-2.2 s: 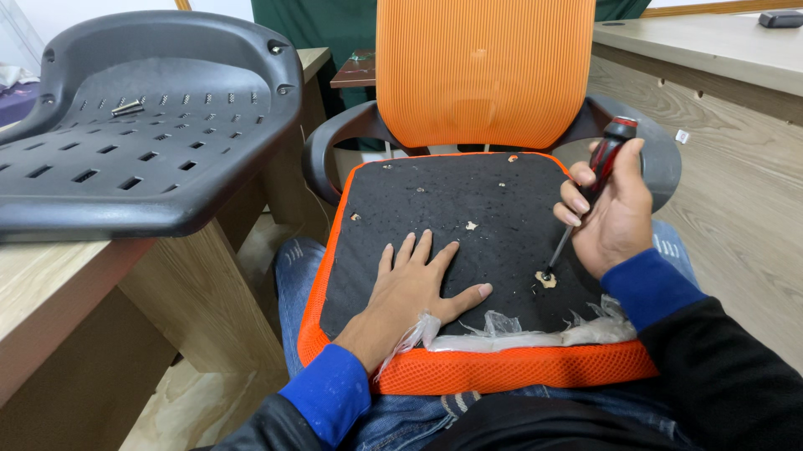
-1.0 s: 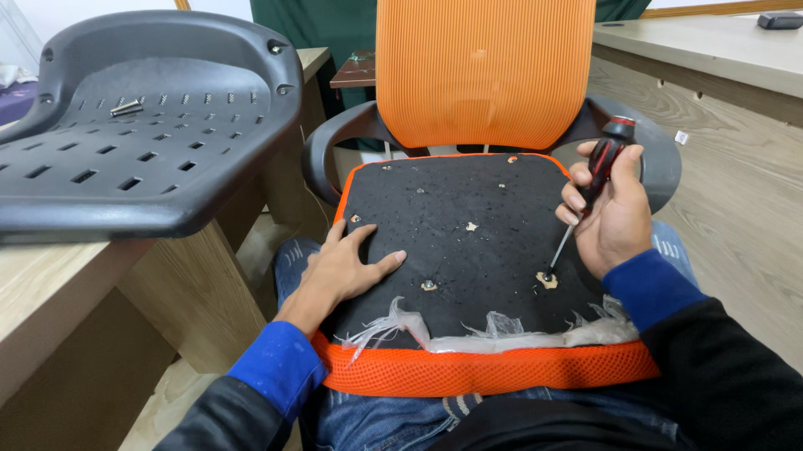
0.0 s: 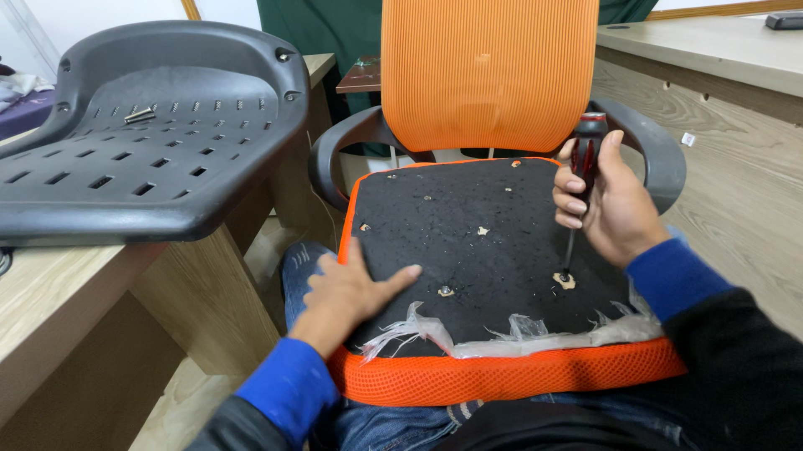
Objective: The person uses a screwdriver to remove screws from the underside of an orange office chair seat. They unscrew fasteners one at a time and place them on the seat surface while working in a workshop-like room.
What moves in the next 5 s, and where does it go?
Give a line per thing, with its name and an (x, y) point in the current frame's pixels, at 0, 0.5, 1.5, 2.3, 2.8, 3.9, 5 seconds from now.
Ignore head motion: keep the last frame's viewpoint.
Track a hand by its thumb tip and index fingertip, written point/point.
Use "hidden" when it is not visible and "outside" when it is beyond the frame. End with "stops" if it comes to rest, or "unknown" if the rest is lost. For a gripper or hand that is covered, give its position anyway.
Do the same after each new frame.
left hand: (411, 275)/(347, 245) (377, 303)/(346, 272) (575, 362)/(505, 332) (536, 303)/(503, 315) (453, 296)/(443, 259) (456, 292)/(447, 260) (460, 286)/(445, 259)
right hand: (619, 124)/(565, 158) (638, 131)/(588, 153) (639, 145)/(581, 161) (624, 133)/(567, 156) (635, 141)/(586, 160) (631, 140)/(570, 161) (601, 149)/(569, 156)

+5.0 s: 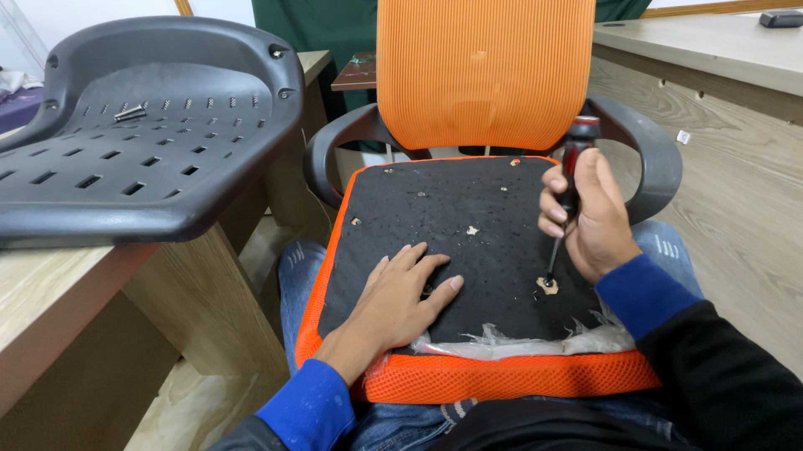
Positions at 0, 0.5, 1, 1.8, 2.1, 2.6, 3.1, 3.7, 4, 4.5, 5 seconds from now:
right hand: (597, 148)/(565, 155) (624, 140)/(564, 158) (623, 141)/(578, 163) (626, 138)/(567, 156) (625, 145)/(577, 152) (626, 146)/(569, 155) (637, 146)/(574, 156) (631, 137)/(569, 157) (631, 144)/(568, 158) (630, 139)/(582, 154) (637, 137)/(574, 154)

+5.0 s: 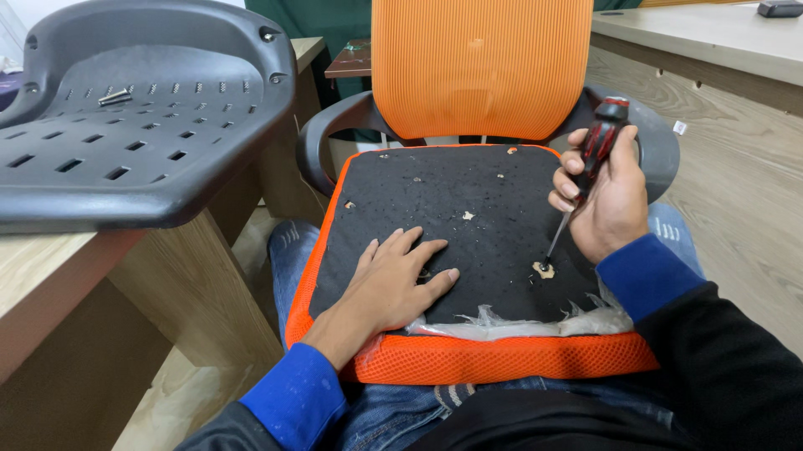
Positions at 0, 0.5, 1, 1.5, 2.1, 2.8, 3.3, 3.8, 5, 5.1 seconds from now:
right hand: (639, 120)/(575, 138) (625, 123)/(577, 138) (630, 118)/(571, 140) (631, 125)/(584, 143) (637, 123)/(583, 139) (637, 121)/(575, 137) (643, 128)/(577, 144) (634, 122)/(575, 146) (623, 122)/(572, 144) (643, 131)/(578, 146)

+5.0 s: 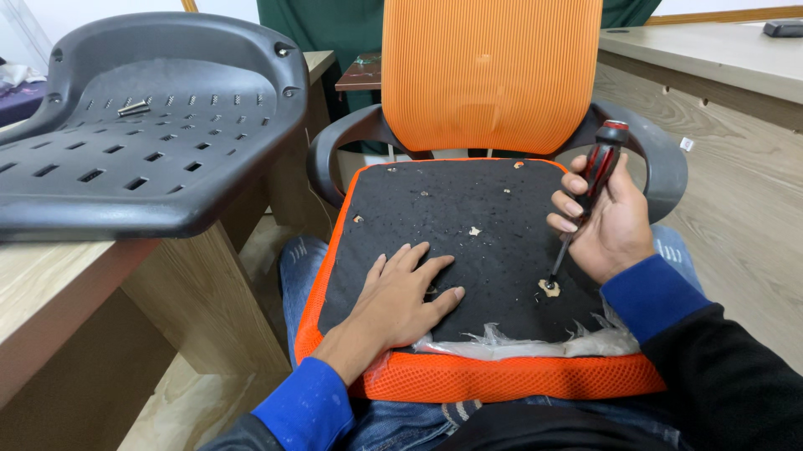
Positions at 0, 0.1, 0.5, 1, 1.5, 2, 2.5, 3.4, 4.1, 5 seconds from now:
right hand: (627, 141)/(577, 161) (647, 150)/(582, 164) (625, 146)/(582, 160) (639, 146)/(575, 163) (655, 143)/(597, 159) (651, 137)/(588, 160) (642, 146)/(586, 160) (629, 141)/(572, 161) (644, 148)/(587, 165) (635, 142)/(574, 158)

